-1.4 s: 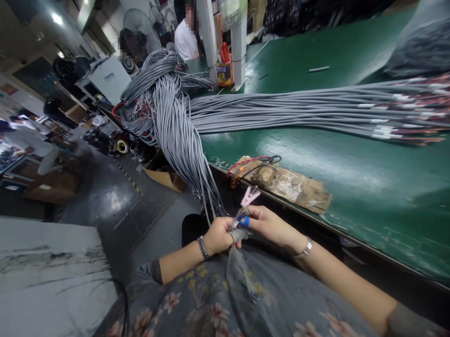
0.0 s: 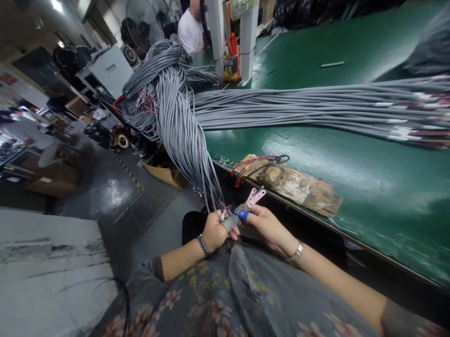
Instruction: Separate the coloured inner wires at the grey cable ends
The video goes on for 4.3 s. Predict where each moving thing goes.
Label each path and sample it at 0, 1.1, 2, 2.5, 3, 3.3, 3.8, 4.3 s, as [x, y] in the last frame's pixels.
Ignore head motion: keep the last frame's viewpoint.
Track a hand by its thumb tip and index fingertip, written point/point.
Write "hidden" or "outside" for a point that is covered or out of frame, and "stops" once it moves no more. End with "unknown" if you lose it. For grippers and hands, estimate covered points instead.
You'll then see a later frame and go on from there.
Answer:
left hand: [242, 215]/[234, 227] [231, 208]/[227, 217] [232, 207]/[228, 216] [234, 208]/[229, 218] [247, 210]/[240, 220] [247, 213]/[240, 222] [246, 211]/[239, 222] [244, 207]/[238, 217]
right hand: [234, 212]/[239, 217] [235, 213]/[243, 221] [235, 209]/[238, 214] [264, 195]/[251, 204] [262, 189]/[249, 194] [267, 187]/[248, 195] [258, 192]/[250, 199] [262, 192]/[250, 195]

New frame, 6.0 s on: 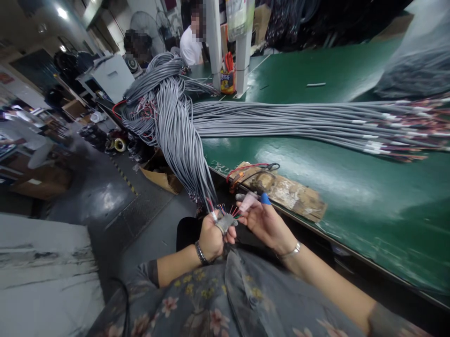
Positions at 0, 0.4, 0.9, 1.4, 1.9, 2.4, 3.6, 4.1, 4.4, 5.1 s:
grey cables with coloured inner wires: [219, 217] [219, 216] [220, 215] [217, 220] [221, 223] [223, 225] [225, 220] [227, 223] [222, 220] [225, 216]
left hand: [234, 212]/[228, 223] [233, 209]/[228, 219] [234, 209]/[230, 218] [231, 215]/[226, 224] [236, 220]/[230, 230] [240, 225]/[234, 234] [240, 217]/[234, 227] [244, 224]/[238, 231] [235, 216]/[231, 226] [240, 212]/[235, 221]
right hand: [258, 193]/[243, 200] [254, 196]/[245, 200] [253, 195]/[247, 196] [253, 206]/[241, 217] [237, 217]/[239, 221] [241, 211]/[248, 218] [258, 205]/[244, 213] [237, 218]/[240, 223] [238, 220]/[242, 223] [256, 194]/[241, 203]

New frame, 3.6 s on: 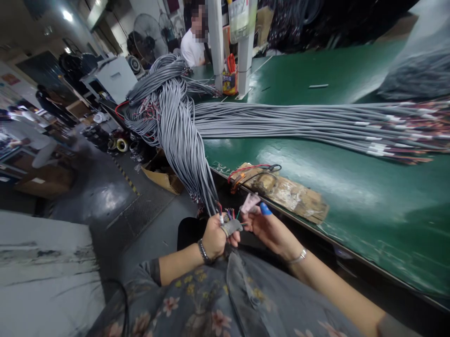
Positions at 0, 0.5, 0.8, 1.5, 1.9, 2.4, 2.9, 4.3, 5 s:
grey cables with coloured inner wires: [226, 221] [228, 223] [223, 220] [226, 217] [227, 217] [223, 215] [227, 216] [233, 231] [236, 229]
left hand: [241, 218]/[235, 227] [245, 225]/[239, 232] [236, 217]/[232, 227] [241, 213]/[236, 222] [243, 215]/[237, 223] [235, 212]/[231, 219] [240, 213]/[234, 221] [245, 229]/[245, 239] [255, 232]/[246, 234]
right hand: [259, 206]/[245, 214] [238, 218]/[242, 224] [239, 221]/[244, 224] [258, 195]/[242, 203] [261, 194]/[244, 200] [255, 198]/[247, 206] [252, 196]/[245, 201] [248, 229]/[247, 226] [247, 224]/[251, 225]

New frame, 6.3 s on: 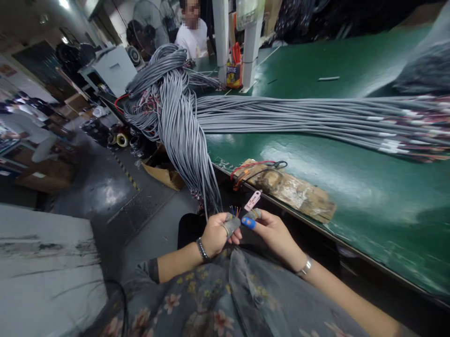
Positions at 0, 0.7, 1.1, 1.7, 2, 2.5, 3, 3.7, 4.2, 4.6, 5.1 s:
left hand: [243, 217]/[237, 229] [250, 224]/[241, 230] [250, 221]/[243, 229] [250, 222]/[244, 230] [253, 223]/[241, 229] [254, 225]/[240, 232] [250, 226]/[240, 235] [252, 221]/[244, 229] [251, 223]/[241, 233] [251, 231]/[241, 238] [246, 226]/[239, 235]
right hand: [242, 220]/[247, 223] [257, 197]/[247, 204] [262, 193]/[244, 203] [260, 191]/[245, 202] [259, 190]/[246, 202] [269, 190]/[248, 199] [259, 196]/[247, 202] [261, 196]/[248, 202] [262, 199]/[245, 207] [239, 219]/[245, 223] [249, 215]/[244, 221]

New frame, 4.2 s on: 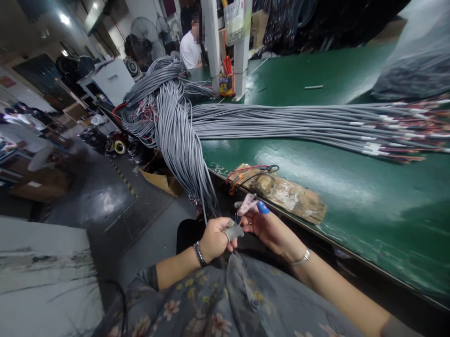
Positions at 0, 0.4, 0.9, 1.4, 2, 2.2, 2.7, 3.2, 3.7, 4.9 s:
left hand: [246, 226]/[237, 237] [247, 235]/[238, 243] [242, 230]/[236, 239] [238, 224]/[234, 236] [242, 220]/[239, 229] stops
right hand: [256, 203]/[240, 211] [235, 223]/[241, 227] [245, 219]/[240, 225] [252, 213]/[244, 220] [257, 196]/[243, 205] [255, 197]/[244, 206] [253, 200]/[242, 207] [251, 198]/[244, 209] [254, 201]/[243, 201] [254, 197]/[241, 200]

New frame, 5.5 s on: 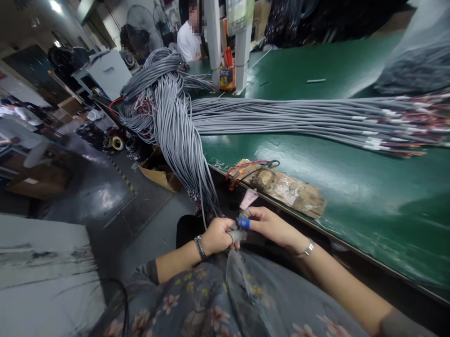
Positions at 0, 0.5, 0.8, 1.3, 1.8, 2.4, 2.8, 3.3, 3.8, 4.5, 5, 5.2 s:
grey cables with coloured inner wires: [233, 228] [231, 223] [231, 225] [226, 218] [223, 217] [227, 222] [227, 220] [226, 216] [231, 214] stops
left hand: [249, 236]/[240, 238] [246, 223]/[239, 231] [249, 230]/[240, 238] [238, 216]/[236, 227] [235, 214]/[230, 224] [241, 222]/[233, 231] [239, 219]/[232, 231] [237, 215]/[233, 224] [245, 214]/[239, 222] stops
right hand: [236, 225]/[243, 228] [243, 221]/[243, 222] [234, 221]/[239, 224] [236, 215]/[241, 220] [240, 221]/[245, 225] [235, 215]/[239, 219] [236, 213]/[242, 219] [255, 193]/[242, 202] [254, 188]/[241, 196] [253, 193]/[243, 203] [257, 190]/[242, 195] [256, 189]/[243, 196]

